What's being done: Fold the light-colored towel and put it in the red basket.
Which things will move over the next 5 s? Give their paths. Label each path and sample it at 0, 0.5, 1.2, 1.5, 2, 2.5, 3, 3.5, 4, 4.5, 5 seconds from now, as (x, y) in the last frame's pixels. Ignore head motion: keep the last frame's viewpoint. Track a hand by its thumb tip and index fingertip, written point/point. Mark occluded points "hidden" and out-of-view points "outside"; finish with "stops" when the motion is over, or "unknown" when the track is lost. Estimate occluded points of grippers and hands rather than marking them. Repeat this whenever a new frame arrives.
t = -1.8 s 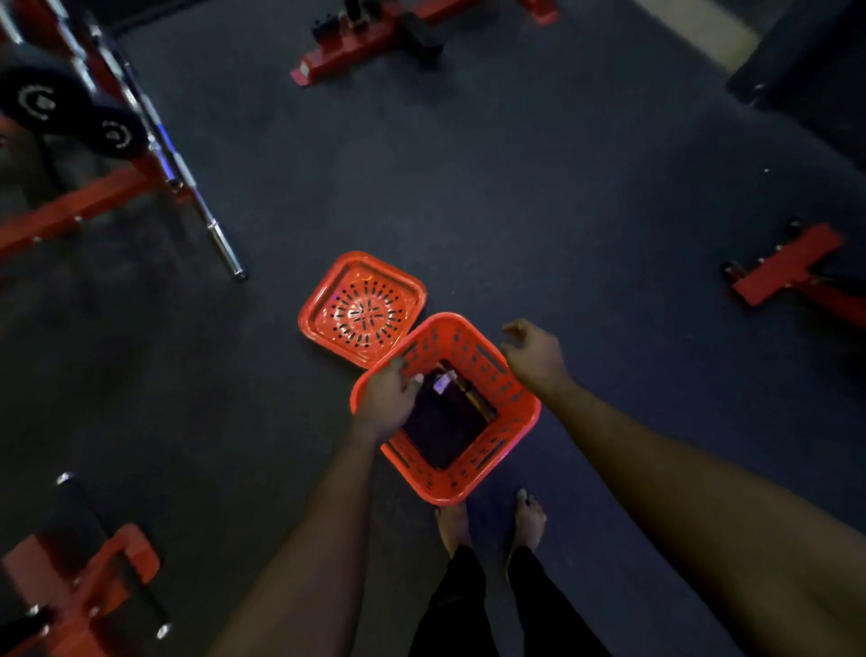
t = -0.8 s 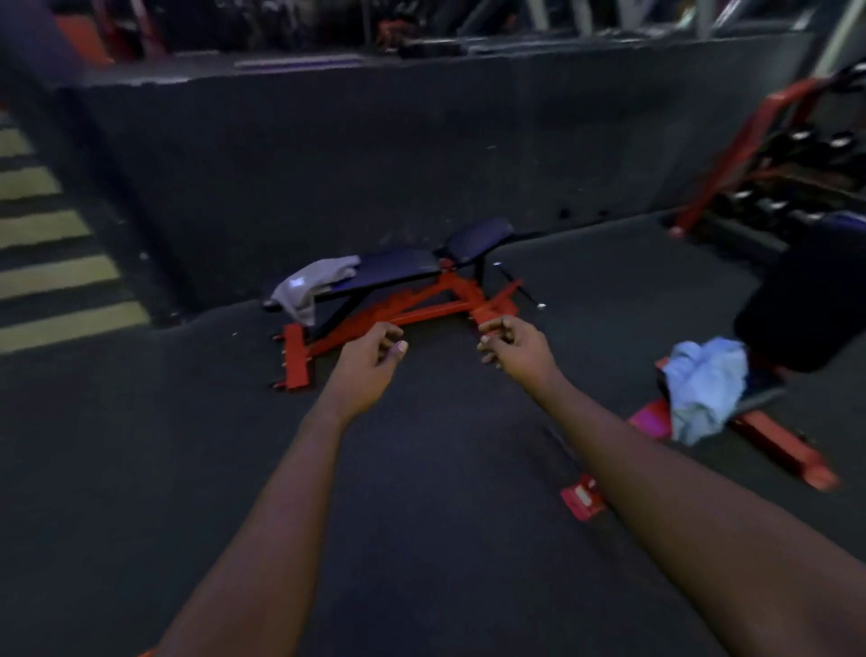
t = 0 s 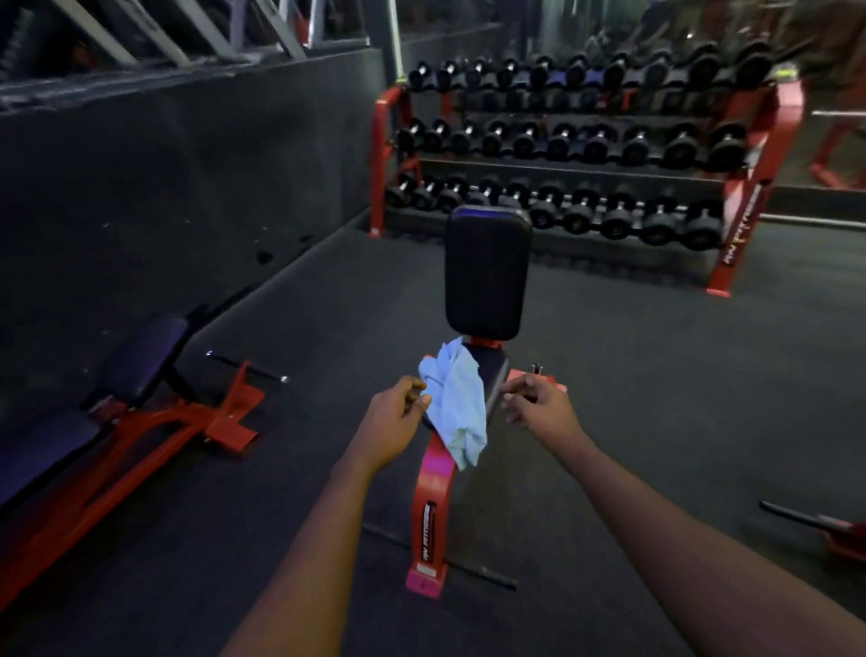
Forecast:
light blue towel: (456, 397) (456, 397) (456, 385) (454, 352) (446, 336) (453, 292) (472, 246) (484, 331) (474, 322) (470, 293) (481, 315)
left hand: (425, 397)/(425, 391) (456, 391)/(451, 385) (457, 417)/(451, 399) (453, 348)/(449, 348) (388, 221)/(393, 223) (391, 189)/(382, 194) (363, 131)/(350, 142) (461, 190)/(449, 174) (460, 199)/(452, 181) (454, 252)/(457, 220) (436, 232)/(432, 232)
right hand: (515, 403)/(507, 398) (492, 386)/(490, 385) (477, 405)/(468, 399) (472, 333)/(465, 326) (466, 232)/(490, 230) (589, 204)/(583, 202) (611, 165)/(627, 166) (480, 202)/(483, 197) (472, 203)/(472, 180) (498, 169)/(489, 152) (553, 213)/(537, 208)

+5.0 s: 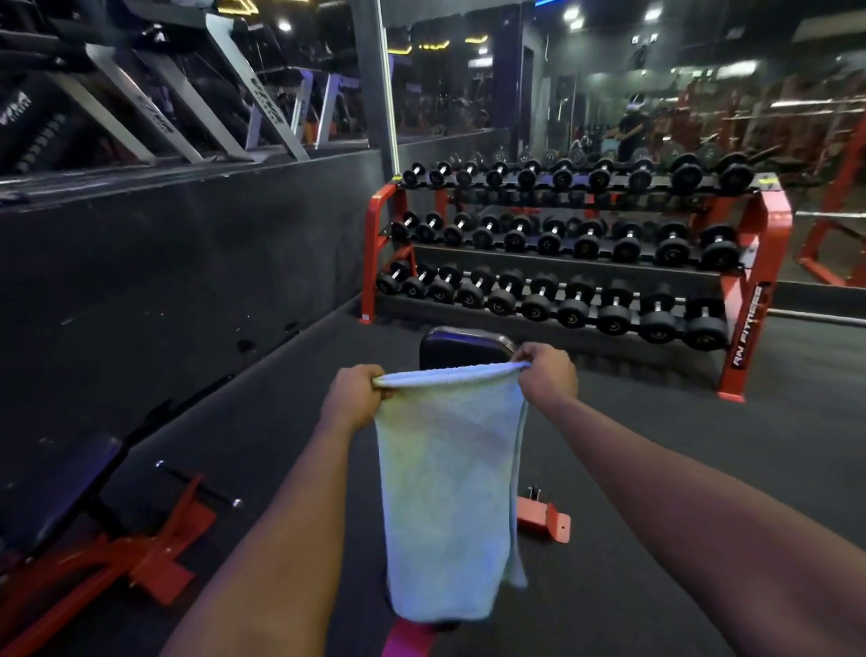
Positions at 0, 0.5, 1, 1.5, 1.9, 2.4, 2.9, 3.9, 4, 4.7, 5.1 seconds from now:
light blue towel: (449, 488) (437, 455) (444, 623) outside outside (297, 542) outside hidden hidden hidden hidden
left hand: (385, 395)/(377, 399) (389, 448)/(386, 451) (382, 547)/(378, 550) (415, 549)/(393, 538) (393, 558)/(379, 558) (199, 587)/(169, 564) outside unknown
right hand: (533, 375)/(513, 367) (515, 423)/(509, 424) (496, 530)/(487, 533) (465, 549)/(493, 536) (451, 550)/(461, 553) (319, 531)/(327, 524) outside unknown

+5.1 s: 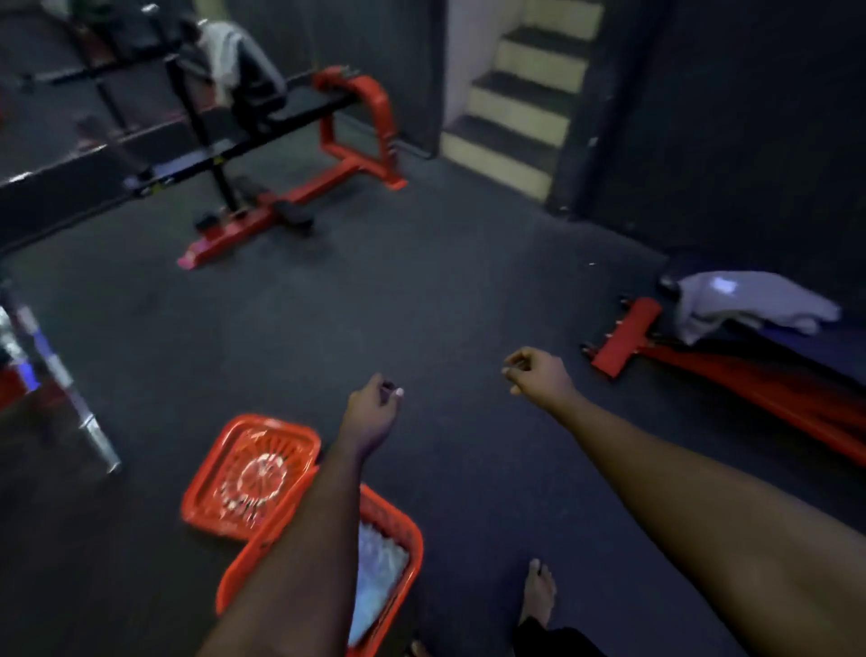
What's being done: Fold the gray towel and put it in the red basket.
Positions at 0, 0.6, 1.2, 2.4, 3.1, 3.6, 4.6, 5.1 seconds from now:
gray towel with elephant patch: (744, 301) (744, 301) (744, 301) (794, 284) outside outside outside outside
left hand: (398, 394)/(394, 397) (706, 280)/(699, 283) (708, 259)/(710, 252) (766, 250)/(773, 245) outside outside outside outside
right hand: (507, 373)/(509, 371) (814, 315)/(817, 313) (769, 282)/(771, 284) (793, 259)/(783, 264) outside outside outside outside

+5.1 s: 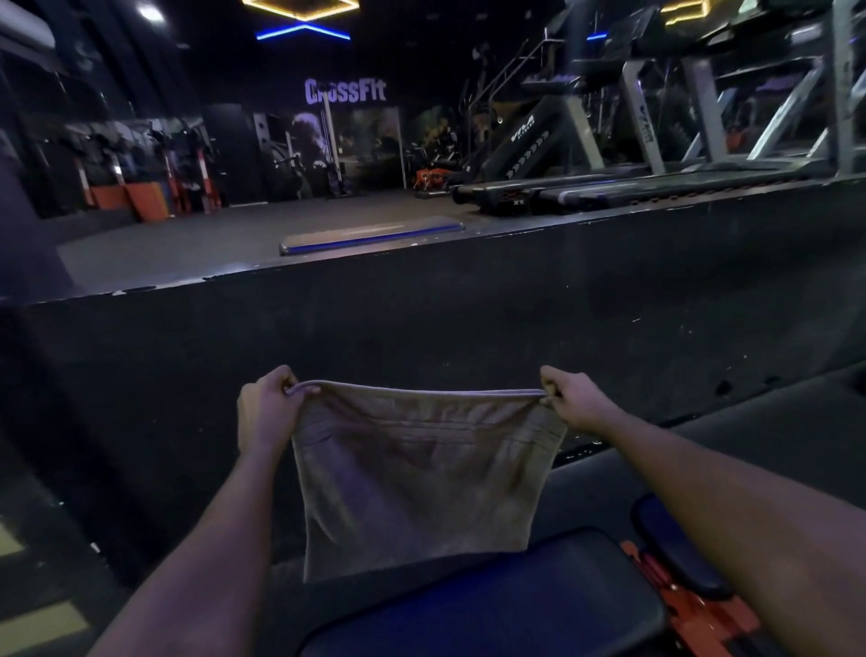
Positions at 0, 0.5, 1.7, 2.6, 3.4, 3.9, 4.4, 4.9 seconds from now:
gray towel with elephant patch: (422, 474) (450, 486) (457, 487) (454, 596) outside (434, 574) outside outside
left hand: (315, 386)/(294, 398) (321, 388)/(314, 391) (397, 442)/(406, 435) (410, 632)/(413, 626) (431, 652)/outside (401, 588)/(378, 580) (277, 619)/(232, 599) outside
right hand: (548, 399)/(554, 396) (526, 353)/(542, 361) (467, 375)/(457, 372) (517, 626)/(516, 617) (488, 653)/(504, 644) (465, 569)/(468, 556) (280, 588)/(259, 582) outside

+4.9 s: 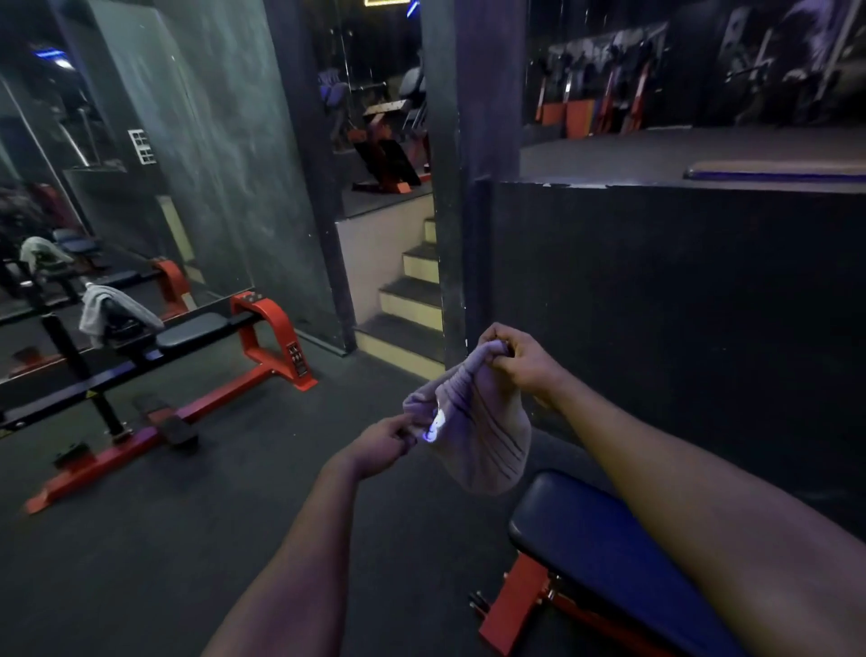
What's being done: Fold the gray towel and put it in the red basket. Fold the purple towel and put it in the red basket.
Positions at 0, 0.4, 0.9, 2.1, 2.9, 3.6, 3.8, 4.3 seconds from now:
gray towel with elephant patch: (474, 420) (492, 445) (518, 421) (150, 631) outside outside outside outside
left hand: (407, 443)/(431, 421) (415, 422)/(436, 404) (436, 384)/(436, 385) (62, 641)/(32, 650) outside outside outside outside
right hand: (489, 358)/(479, 353) (505, 360)/(497, 358) (568, 369)/(562, 365) (239, 497)/(226, 505) outside outside outside outside

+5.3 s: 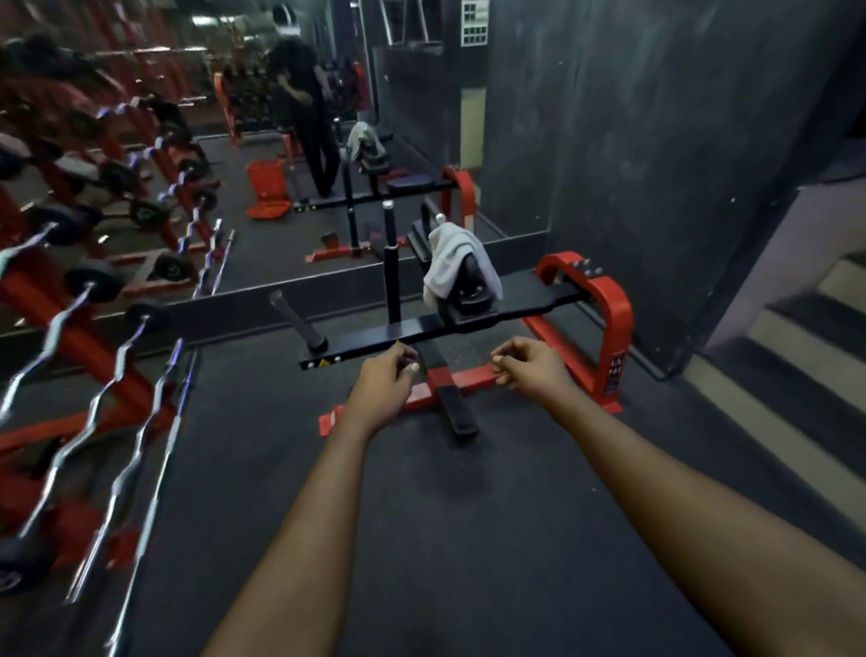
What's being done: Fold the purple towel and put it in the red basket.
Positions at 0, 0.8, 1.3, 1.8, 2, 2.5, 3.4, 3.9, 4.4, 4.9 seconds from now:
pale purple towel: (456, 260) (456, 260) (453, 246) (459, 215) (466, 195) (471, 209) (463, 196) (446, 159) (451, 217) (450, 209)
left hand: (413, 367)/(416, 362) (430, 282)/(428, 265) (436, 253)/(434, 240) (448, 138)/(450, 136) (453, 135)/(449, 134) (481, 124)/(476, 93) (456, 79)/(459, 87) (373, 23)/(378, 35) (403, 75)/(401, 88) (421, 74)/(419, 82)
right hand: (499, 363)/(496, 363) (455, 281)/(452, 269) (449, 239)/(442, 226) (479, 132)/(481, 129) (499, 99)/(501, 100) (493, 104)/(502, 101) (470, 102)/(474, 106) (500, 142)/(497, 137) (489, 132)/(487, 129) (480, 145)/(487, 146)

